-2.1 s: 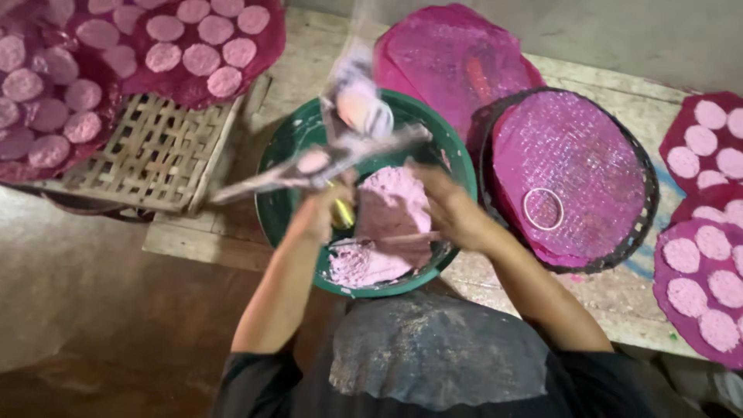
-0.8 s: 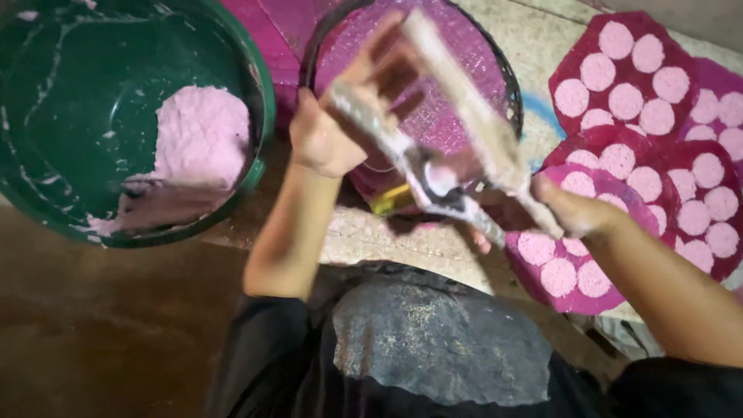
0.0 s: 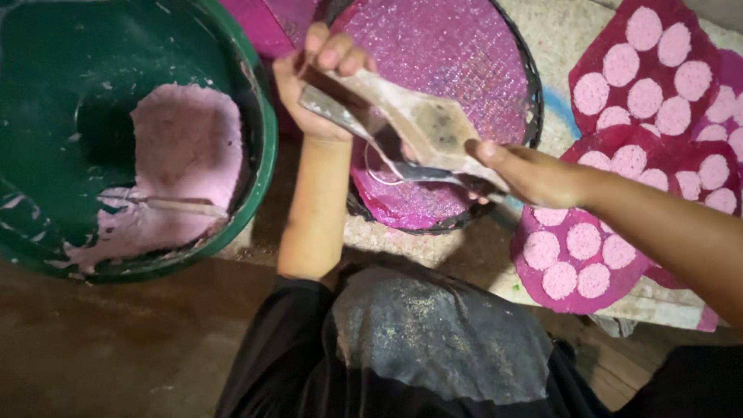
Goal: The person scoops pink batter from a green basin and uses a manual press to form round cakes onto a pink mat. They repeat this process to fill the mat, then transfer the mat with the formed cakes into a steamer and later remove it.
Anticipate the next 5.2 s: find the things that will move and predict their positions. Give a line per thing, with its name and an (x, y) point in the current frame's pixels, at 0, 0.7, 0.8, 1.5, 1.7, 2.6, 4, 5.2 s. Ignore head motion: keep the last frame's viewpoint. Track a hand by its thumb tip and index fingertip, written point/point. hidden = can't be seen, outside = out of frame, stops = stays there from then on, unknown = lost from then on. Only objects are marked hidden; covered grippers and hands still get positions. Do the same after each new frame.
manual dough press with brass nozzle: (424, 139) (422, 119) (413, 121) (419, 123) (414, 112) (521, 154) (383, 78) (391, 60)
white ring mold: (389, 160) (389, 160) (389, 160) (389, 160) (389, 160) (373, 153) (373, 100) (373, 100)
left hand: (287, 56)/(312, 53) (306, 26)/(333, 37) (297, 22)/(323, 37) (309, 21)/(336, 30) (307, 13)/(341, 21) (363, 185)/(368, 113) outside/(280, 13) outside
right hand: (484, 149)/(466, 187) (472, 144)/(467, 162) (462, 147)/(455, 161) (467, 140)/(465, 173) (460, 135)/(450, 147) (537, 220)/(512, 173) (437, 83)/(447, 121) (437, 67)/(448, 97)

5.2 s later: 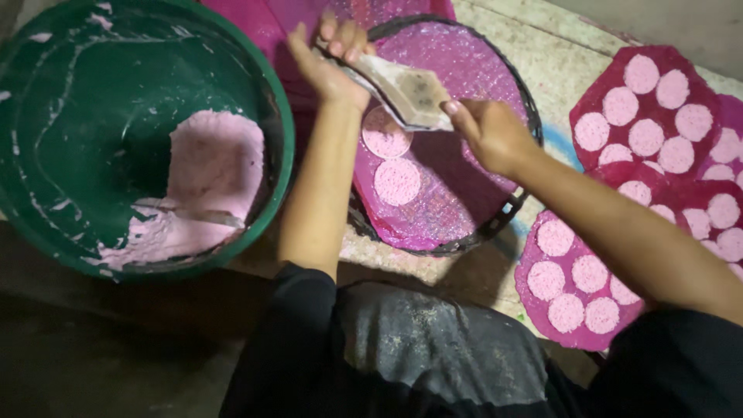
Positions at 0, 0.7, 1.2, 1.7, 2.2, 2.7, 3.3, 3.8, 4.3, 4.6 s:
manual dough press with brass nozzle: (406, 98) (414, 77) (494, 92) (532, 136) (487, 136) (407, 285) (275, 176) (212, 131) (228, 142) (225, 138)
white ring mold: (387, 132) (387, 132) (376, 125) (369, 124) (432, 71) stops
batter-coated spatula: (192, 215) (192, 215) (192, 215) (192, 215) (192, 215) (192, 215) (275, 185) (302, 175) (351, 196) (339, 229)
left hand: (299, 20)/(326, 42) (342, 53)/(365, 73) (350, 135)/(369, 73) (351, 149)/(375, 79) (448, 183)/(486, 119) (408, 257)/(425, 241) (232, 205)/(275, 194) (245, 156)/(238, 144) (263, 159)/(251, 145) (258, 156)/(243, 141)
right hand: (449, 105)/(460, 132) (457, 95)/(454, 125) (514, 134)/(478, 145) (533, 182)/(499, 177) (492, 201)/(500, 190) (466, 283)/(453, 256) (404, 103)/(400, 99) (356, 176)/(334, 150) (389, 207)/(395, 195) (382, 248)/(339, 218)

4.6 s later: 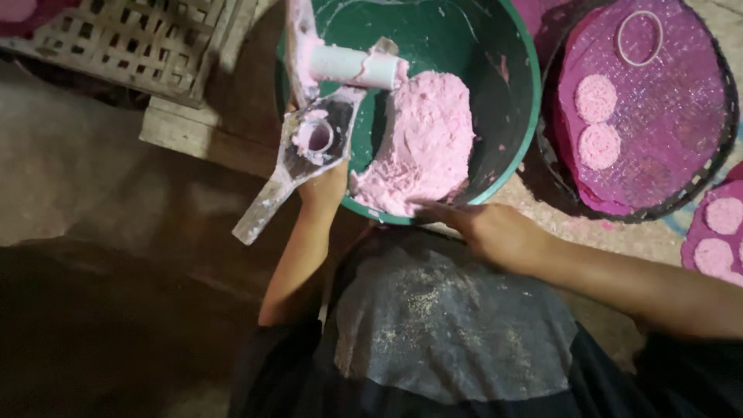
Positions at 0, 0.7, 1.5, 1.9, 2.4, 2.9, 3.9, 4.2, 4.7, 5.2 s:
manual dough press with brass nozzle: (316, 118) (387, 114) (349, 100) (347, 100) (364, 109) (330, 63) (369, 96) (479, 177) (492, 212) (536, 201)
batter-coated spatula: (439, 209) (429, 129) (437, 127) (428, 133) (405, 124) (390, 119) (388, 170) stops
round black tray lined with pink mat: (639, 107) (639, 107) (639, 107) (639, 107) (639, 107) (639, 107) (639, 107) (639, 107) (639, 107) (478, 103)
left hand: (344, 138)/(333, 122) (405, 143)/(398, 87) (375, 123)/(347, 57) (376, 129)/(355, 55) (391, 126)/(369, 58) (345, 73)/(303, 14) (356, 163)/(384, 133) (426, 208)/(451, 178) (485, 234)/(501, 201) (437, 44)/outside
right hand: (465, 233)/(421, 202) (456, 130)/(433, 115) (507, 143)/(480, 127) (492, 144)/(481, 129) (404, 141)/(405, 125) (402, 143)/(388, 110) (480, 92)/(504, 37) (615, 173)/(659, 81) (536, 252)/(566, 198) (525, 269)/(503, 237)

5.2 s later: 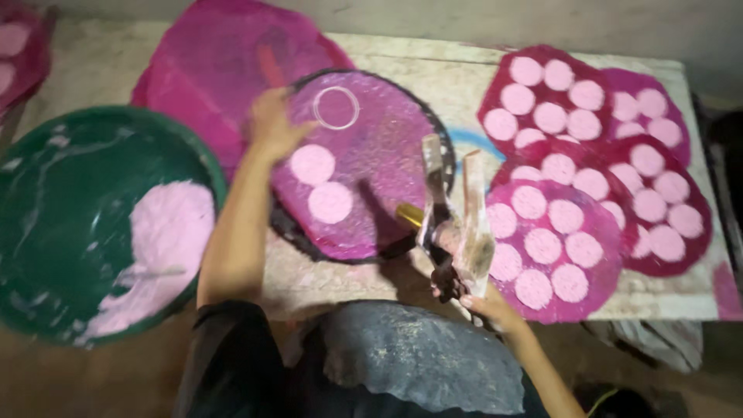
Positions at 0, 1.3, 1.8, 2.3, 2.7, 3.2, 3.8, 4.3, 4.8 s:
manual dough press with brass nozzle: (455, 232) (492, 226) (501, 225) (493, 222) (489, 215) (430, 217) (404, 208) (386, 196) (400, 184)
white ring mold: (336, 108) (302, 174) (326, 199) (368, 217) stops
round black tray lined with pink mat: (358, 165) (367, 162) (376, 165) (383, 160) (395, 158) (382, 161) stops
left hand: (318, 125)/(291, 87) (338, 218)/(331, 197) (344, 231)/(342, 228) (297, 222)/(284, 204) (321, 231)/(293, 209) (324, 156)/(368, 132) (295, 159)/(316, 162) (277, 141)/(302, 144) (296, 136)/(322, 136)
right hand: (465, 302)/(441, 275) (494, 293)/(465, 257) (505, 292)/(499, 268) (489, 287)/(467, 255) (488, 281)/(463, 248) (491, 225)/(469, 269) (448, 207)/(465, 256) (430, 206)/(434, 234) (442, 192)/(454, 227)

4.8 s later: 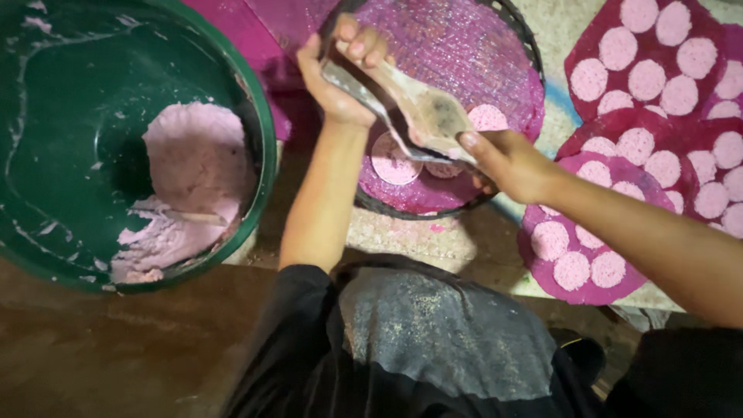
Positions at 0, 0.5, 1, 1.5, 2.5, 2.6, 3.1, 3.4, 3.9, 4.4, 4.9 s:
manual dough press with brass nozzle: (424, 118) (411, 129) (539, 144) (547, 149) (446, 146) (442, 138) (409, 128) (418, 107) (419, 117) (378, 90) (284, 262)
left hand: (312, 40)/(344, 46) (283, 44)/(330, 44) (395, 188)/(380, 106) (333, 118)/(314, 82) (327, 52)/(404, 30) (316, 33)/(375, 57) (290, 57)/(325, 75) (306, 34)/(339, 57) (317, 55)/(344, 72) (158, 71)/outside (300, 255)/(309, 204)
right hand: (468, 136)/(468, 172) (462, 156)/(440, 154) (575, 203)/(517, 164) (581, 208)/(513, 178) (500, 156)/(469, 190) (488, 145)/(475, 186) (451, 128)/(467, 170) (460, 114)/(473, 139) (462, 119)/(472, 149) (463, 124)/(480, 98) (353, 260)/(340, 115)

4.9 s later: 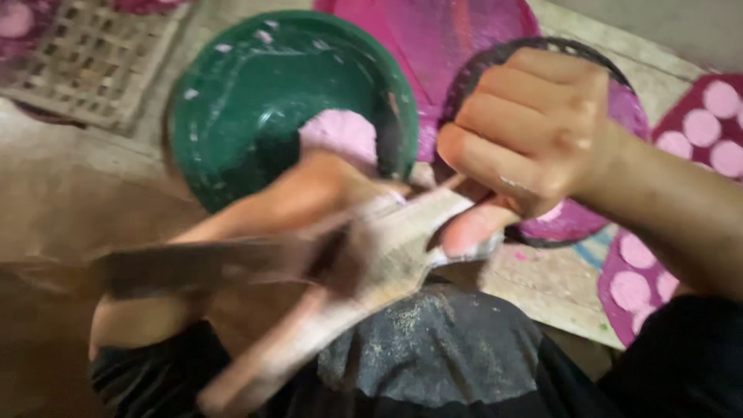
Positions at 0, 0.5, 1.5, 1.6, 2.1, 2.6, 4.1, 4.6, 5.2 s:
manual dough press with brass nozzle: (366, 261) (373, 302) (274, 158) (276, 162) (295, 174) (305, 174) (294, 145) (315, 141) (310, 136)
batter-coated spatula: (325, 192) (325, 192) (384, 161) (401, 124) (458, 137) (458, 137) (401, 209) (433, 180) (362, 144)
left hand: (372, 264)/(391, 217) (365, 250)/(389, 232) (298, 181)/(287, 163) (307, 182)/(299, 166) (322, 192)/(312, 175) (330, 192)/(320, 175) (319, 167)/(296, 138) (332, 153)/(313, 108) (336, 166)/(314, 113)
right hand: (440, 266)/(453, 137) (460, 293)/(462, 273) (435, 174)/(425, 165) (448, 135)/(445, 129) (336, 242)/(329, 204) (369, 225)/(349, 182) (436, 216)/(415, 208) (479, 189)/(456, 182) (468, 156)/(435, 131)

